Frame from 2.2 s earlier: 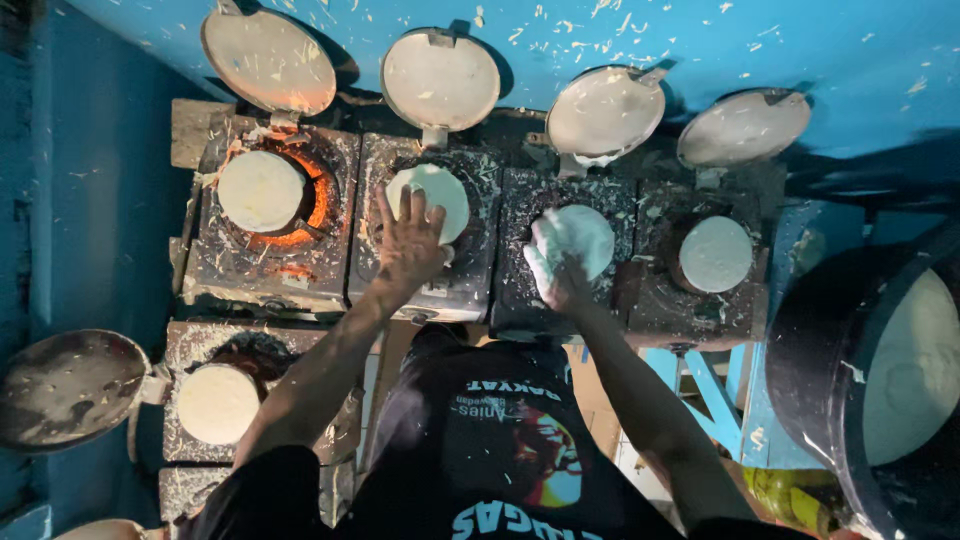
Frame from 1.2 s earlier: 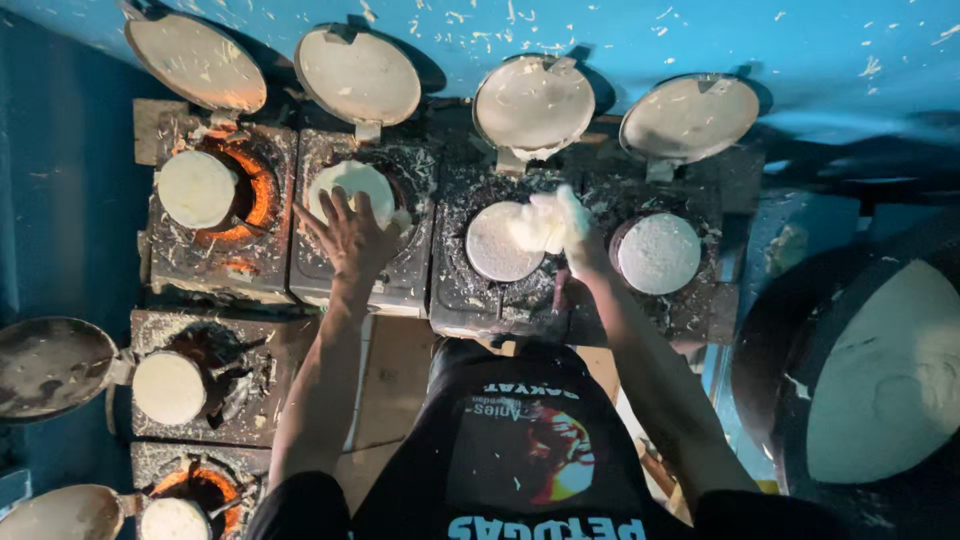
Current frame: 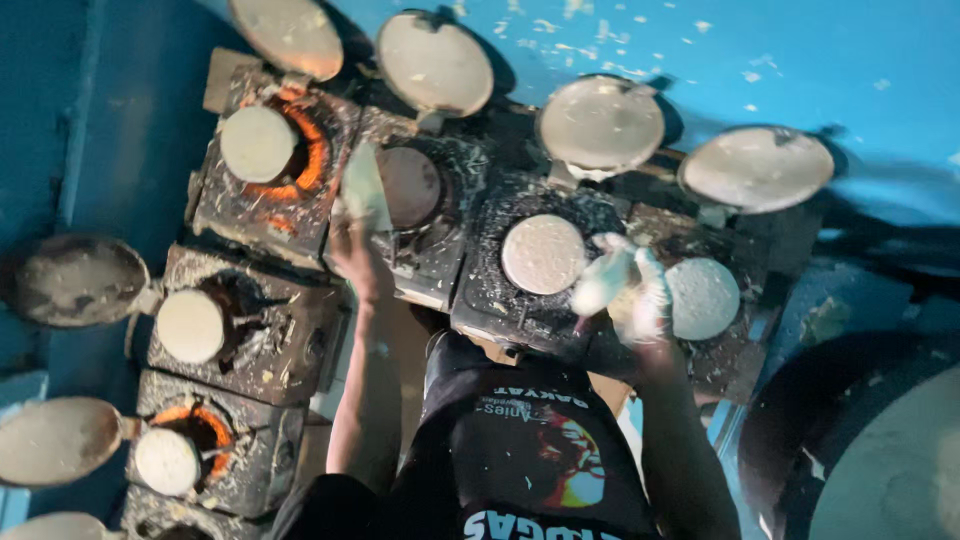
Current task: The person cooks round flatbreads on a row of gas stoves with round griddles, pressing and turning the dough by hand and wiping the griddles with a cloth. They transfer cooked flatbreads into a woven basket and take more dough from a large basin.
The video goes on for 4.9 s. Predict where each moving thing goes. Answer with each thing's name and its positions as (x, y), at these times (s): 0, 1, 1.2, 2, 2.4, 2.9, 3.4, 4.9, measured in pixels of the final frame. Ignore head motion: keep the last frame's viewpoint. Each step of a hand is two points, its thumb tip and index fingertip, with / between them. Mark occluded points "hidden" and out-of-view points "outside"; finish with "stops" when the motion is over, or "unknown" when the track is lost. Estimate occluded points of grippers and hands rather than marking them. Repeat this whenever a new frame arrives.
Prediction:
sticky white dough lump: (612, 282) (441, 158) (434, 181) (443, 167) (497, 144) (501, 189) (329, 145) (243, 97)
stack of thin round flatbreads: (365, 189) (197, 317) (203, 315) (156, 317) (149, 318) (149, 318) (149, 318) (185, 314)
thin round flatbread: (258, 144) (258, 144) (258, 144) (258, 144) (258, 144) (250, 119) (97, 276) hidden
left hand: (360, 217)/(354, 205) (230, 355)/(215, 333) (238, 353)/(218, 329) (214, 311)/(197, 288) (284, 200)/(265, 156) (247, 117)/(252, 110) (142, 310)/(132, 295) (233, 308)/(218, 305)
right hand: (636, 261)/(605, 249) (432, 180)/(444, 161) (428, 196)/(436, 172) (429, 168)/(453, 140) (518, 118)/(497, 117) (539, 139)/(488, 145) (307, 122)/(315, 116) (213, 68)/(219, 81)

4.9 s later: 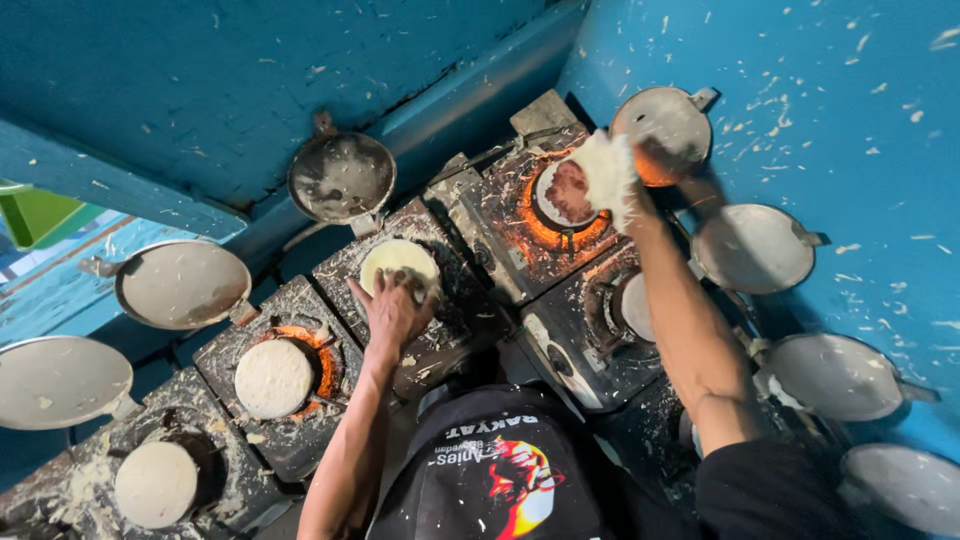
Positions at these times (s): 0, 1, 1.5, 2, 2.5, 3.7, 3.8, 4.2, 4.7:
sticky white dough lump: (605, 172) (562, 268) (401, 261) (399, 276) (389, 293) (521, 327) (560, 339) (613, 431) (641, 435)
stack of thin round flatbreads: (399, 273) (340, 271) (265, 365) (265, 369) (267, 370) stops
left hand: (429, 293)/(411, 277) (330, 283)/(330, 273) (298, 386)/(280, 372) (303, 399)/(286, 375) (308, 399)/(288, 377) (338, 322)/(322, 302) (396, 292)/(383, 268) (607, 204)/(603, 169) (524, 179)/(526, 154)
right hand: (621, 149)/(586, 144) (575, 229)/(551, 235) (391, 289)/(386, 275) (390, 285)/(382, 261) (364, 297)/(353, 267) (536, 310)/(508, 302) (574, 329)/(547, 317) (643, 412)/(606, 398) (660, 435)/(629, 419)

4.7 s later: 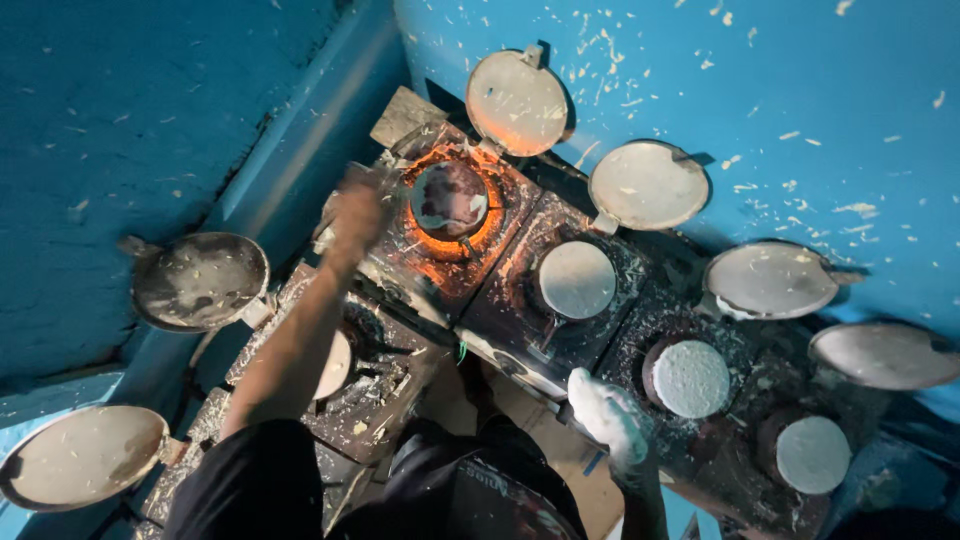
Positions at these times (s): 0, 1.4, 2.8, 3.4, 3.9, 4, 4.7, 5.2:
sticky white dough lump: (603, 411) (583, 292) (451, 184) (461, 246) (372, 417) (335, 439) (256, 447) (209, 498)
stack of thin round flatbreads: (205, 505) (205, 505) (205, 505) (199, 508) (185, 519) outside outside outside
left hand: (394, 197)/(386, 170) (382, 214)/(375, 176) (377, 519)/(371, 492) (267, 471)/(214, 483) (174, 521)/(179, 516) outside outside outside
right hand: (620, 405)/(588, 397) (619, 287)/(569, 281) (448, 191)/(452, 165) (434, 227)/(433, 218) (379, 375)/(341, 389) (336, 400)/(304, 413) (252, 472)/(250, 438) (196, 510)/(186, 508)

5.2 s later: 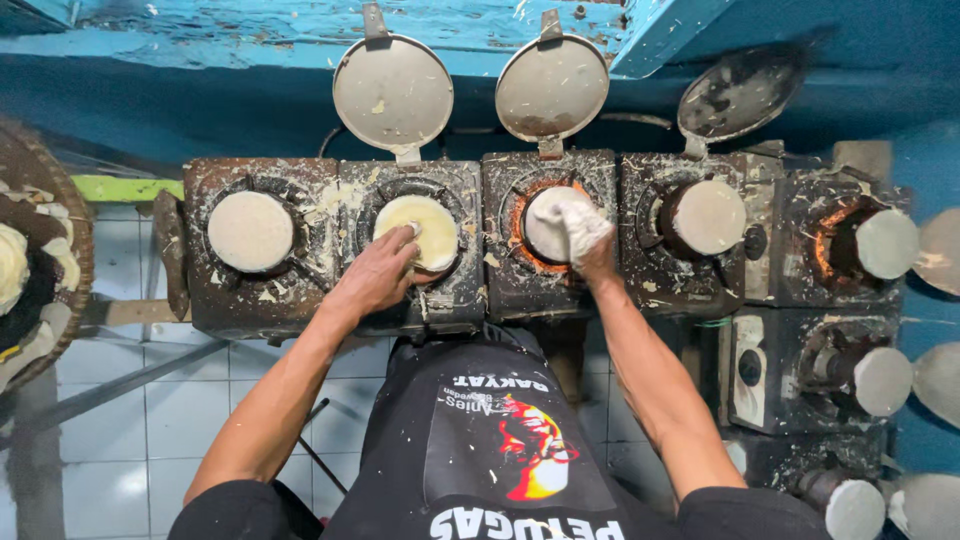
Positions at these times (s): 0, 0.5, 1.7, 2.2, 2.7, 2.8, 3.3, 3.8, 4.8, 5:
sticky white dough lump: (570, 222) (541, 236) (434, 246) (454, 247) (441, 229) (425, 240) (495, 239) (444, 261) (277, 246) (283, 212)
stack of thin round flatbreads: (415, 234) (420, 237) (251, 228) (255, 227) (258, 226) (259, 224) (264, 226) (109, 209) outside outside
left hand: (404, 277)/(413, 250) (384, 285)/(412, 254) (279, 282)/(264, 247) (284, 277)/(269, 248) (275, 269)/(268, 246) (276, 269)/(267, 241) (280, 277)/(274, 244) (48, 237)/(69, 216) outside outside
right hand: (551, 217)/(544, 208) (555, 225)/(536, 203) (409, 251)/(418, 222) (421, 245)/(438, 227) (421, 240)/(436, 230) (434, 218)/(421, 211) (529, 201)/(486, 197) (454, 221)/(425, 215) (259, 235)/(255, 227) (268, 246)/(276, 224)

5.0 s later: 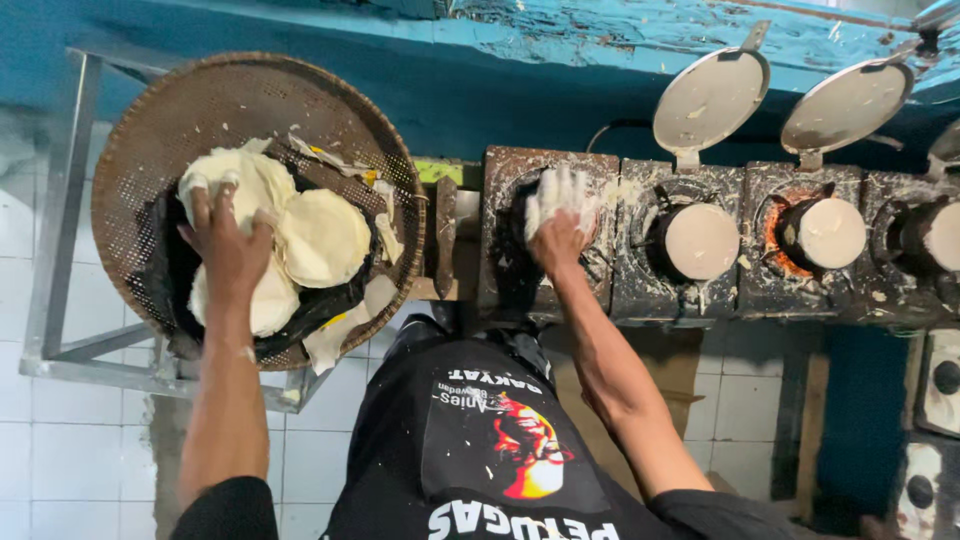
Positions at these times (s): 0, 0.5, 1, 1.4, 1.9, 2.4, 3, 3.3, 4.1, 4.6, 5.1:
sticky white dough lump: (559, 199) (552, 224) (590, 221) (654, 222) (679, 300) outside outside outside outside outside outside
left hand: (269, 211)/(236, 171) (442, 286)/(447, 260) (518, 243)/(532, 218) (513, 247)/(525, 227) (515, 292)/(518, 274) (777, 410)/(791, 409) outside outside outside outside outside
right hand: (539, 231)/(546, 210) (524, 229)/(533, 212) (572, 199)/(583, 188) (655, 184)/(638, 171) (695, 295)/(654, 303) outside outside outside outside outside outside

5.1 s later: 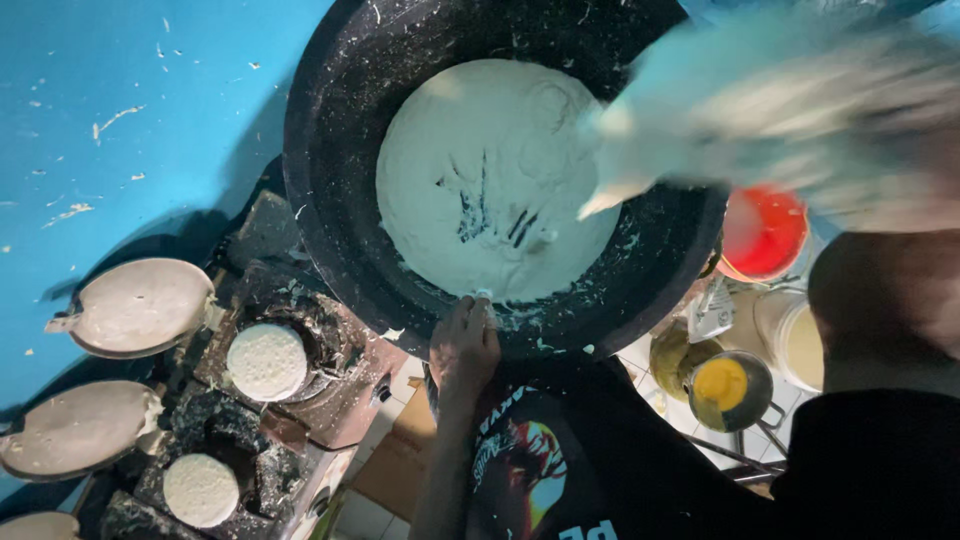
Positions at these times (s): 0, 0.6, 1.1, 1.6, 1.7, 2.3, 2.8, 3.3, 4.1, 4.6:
sticky white dough lump: (720, 112) (597, 139) (593, 212) (468, 359) (434, 390) (314, 336) (293, 320) (296, 307) (244, 391) (297, 334)
thin round flatbread: (267, 361) (267, 361) (267, 361) (280, 347) (284, 351) (212, 468) (221, 465) (221, 462) (211, 471) (216, 469)
left hand: (487, 319)/(483, 297) (488, 318)/(482, 296) (263, 375)/(229, 369) (255, 344)/(226, 307) (271, 355)/(244, 322) (195, 496)/(161, 496) (206, 507)/(179, 509) (254, 480)/(222, 472) (244, 476)/(220, 474) (242, 461)/(211, 471)
right hand: (674, 209)/(649, 151) (622, 154)/(594, 111) (614, 183)/(596, 193) (487, 340)/(459, 339) (456, 381)/(425, 357) (295, 346)/(296, 322) (295, 344)/(292, 321) (309, 333)/(307, 313) (233, 416)/(229, 398) (295, 314)/(288, 314)

